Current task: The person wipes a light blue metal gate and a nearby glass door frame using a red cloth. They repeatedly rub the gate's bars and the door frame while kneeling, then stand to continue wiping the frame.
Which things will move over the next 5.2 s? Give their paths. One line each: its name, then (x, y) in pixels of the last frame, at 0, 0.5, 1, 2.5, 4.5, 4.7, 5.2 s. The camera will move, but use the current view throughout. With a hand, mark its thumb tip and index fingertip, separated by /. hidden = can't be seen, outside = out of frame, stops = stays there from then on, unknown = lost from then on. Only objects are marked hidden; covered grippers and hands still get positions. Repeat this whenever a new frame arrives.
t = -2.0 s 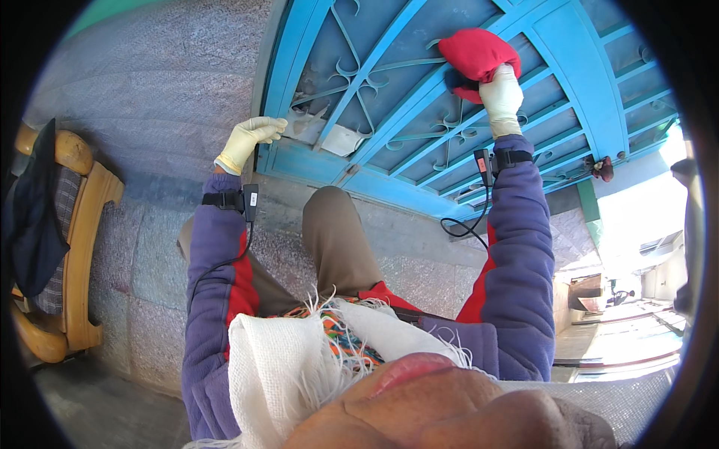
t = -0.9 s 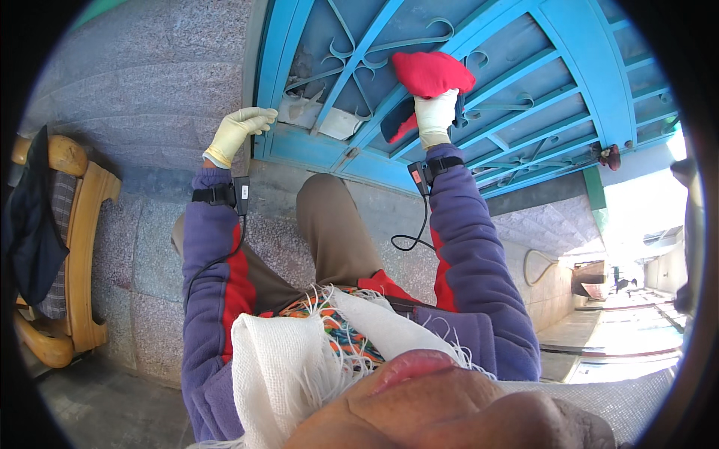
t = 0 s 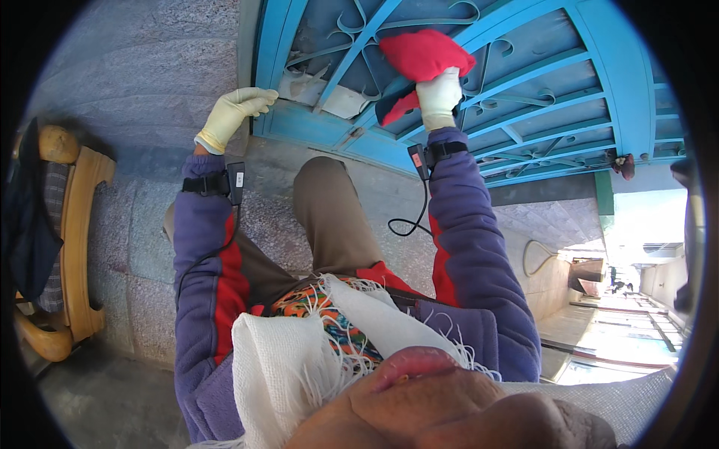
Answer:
red cloth with dark blue patch: (425, 57) (500, 46) (418, 67) (481, 32) (510, 50) (421, 76) (475, 97)
right hand: (422, 69)/(441, 64) (473, 48)/(500, 45) (419, 81)/(430, 70) (481, 54)/(493, 45) (503, 53)/(521, 53) (426, 96)/(430, 95) (470, 111)/(488, 105)

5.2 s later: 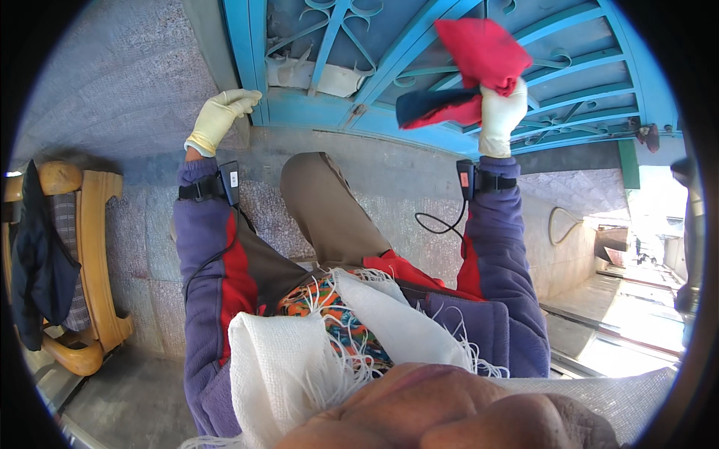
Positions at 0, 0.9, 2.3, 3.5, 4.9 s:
red cloth with dark blue patch: (481, 61) (428, 81) (433, 111) (520, 65) (514, 111)
left hand: (249, 101)/(257, 95) (250, 107)/(258, 101) (253, 105)/(263, 100) (199, 185)/(202, 172) (200, 186)/(202, 173)
right hand: (477, 77)/(497, 69) (451, 91)/(448, 73) (461, 122)/(453, 104) (535, 90)/(543, 72) (524, 127)/(533, 117)

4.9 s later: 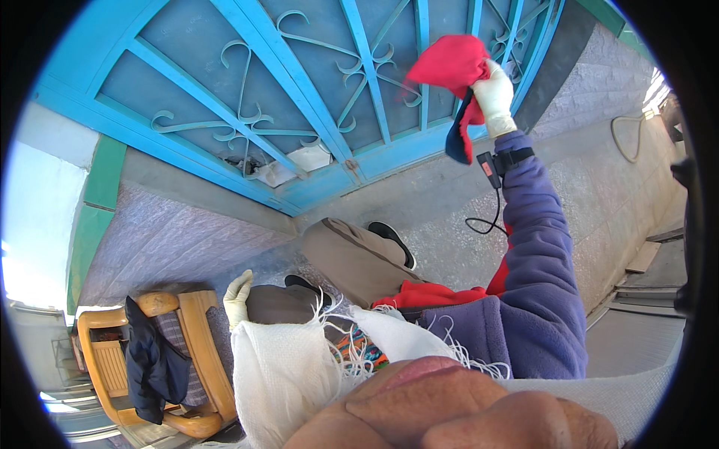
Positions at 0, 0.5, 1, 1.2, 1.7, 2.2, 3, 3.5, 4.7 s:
red cloth with dark blue patch: (454, 67) (432, 71) (453, 137) (456, 78) (438, 184) (451, 131) (485, 124) (453, 214) (190, 293)
left hand: (249, 283)/(247, 274) (252, 276)/(251, 267) (249, 281)/(248, 271) (250, 280)/(249, 271) (249, 282)/(247, 273) (247, 280)/(246, 271) (245, 284)/(243, 275) (253, 270)/(252, 260) (183, 298)/(175, 290)
right hand: (475, 73)/(475, 55) (448, 85)/(448, 75) (459, 127)/(466, 116) (458, 78)/(470, 63) (449, 167)/(453, 159) (452, 130)/(458, 122) (489, 123)/(491, 120) (462, 209)/(466, 198) (191, 253)/(168, 248)

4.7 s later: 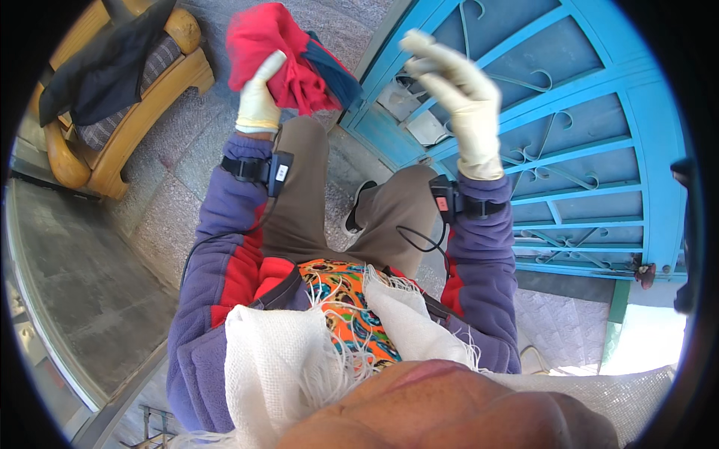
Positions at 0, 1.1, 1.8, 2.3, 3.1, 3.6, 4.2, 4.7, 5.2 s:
red cloth with dark blue patch: (286, 62) (286, 23) (333, 12) (256, 36) (309, 20) (246, 1) (309, 100) outside (365, 27)
left hand: (282, 56)/(275, 42) (308, 20)/(292, 23) (363, 16)/(342, 5) (269, 27)/(274, 28) (322, 19)/(315, 12) outside (301, 90)/(305, 89) outside (368, 43)/(357, 22)
right hand: (429, 82)/(422, 50) (506, 70)/(507, 54) (490, 58)/(490, 44) (472, 46)/(472, 32) (480, 48)/(479, 34) (472, 52)/(472, 39) (467, 49)/(467, 35) (478, 54)/(478, 40) (431, 47)/(435, 26)

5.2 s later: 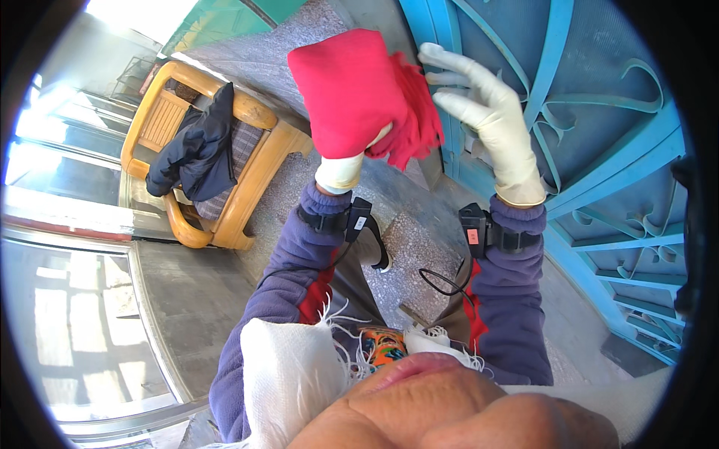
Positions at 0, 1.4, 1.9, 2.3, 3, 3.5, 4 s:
red cloth with dark blue patch: (362, 95) (227, 98) (246, 85) (346, 45) (297, 35) (338, 106) (346, 63)
left hand: (368, 120)/(355, 91) (233, 152)/(261, 82) (252, 91)/(246, 83) (363, 65)/(315, 45) (318, 54)/(296, 54) (351, 106)/(351, 108) (367, 85)/(358, 85)
right hand: (439, 96)/(434, 53) (250, 126)/(225, 81) (216, 38)/(176, 26) outside outside outside outside

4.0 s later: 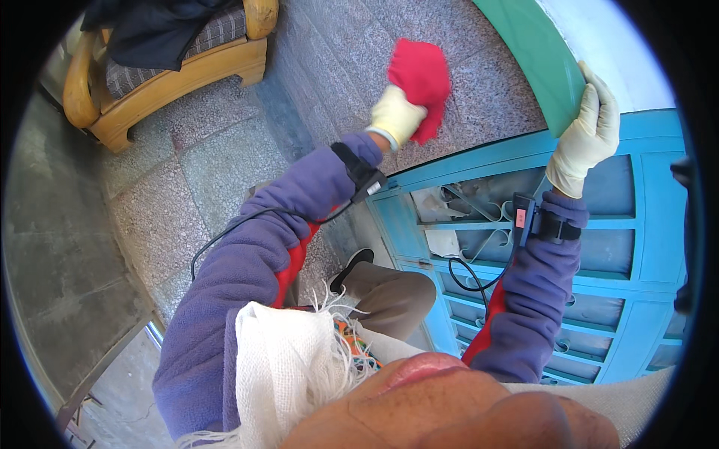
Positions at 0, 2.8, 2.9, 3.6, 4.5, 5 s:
red cloth with dark blue patch: (420, 79) (442, 62) (499, 32) hidden (660, 257) (601, 379)
left hand: (418, 109)/(404, 97) (412, 85)/(451, 73) (381, 67)/(434, 74) (403, 86)/(426, 91) (404, 139)/(416, 145) (408, 155)/(416, 161)
right hand: (589, 86)/(586, 70) (443, 102)/(475, 42) (526, 83)/(541, 26) unknown

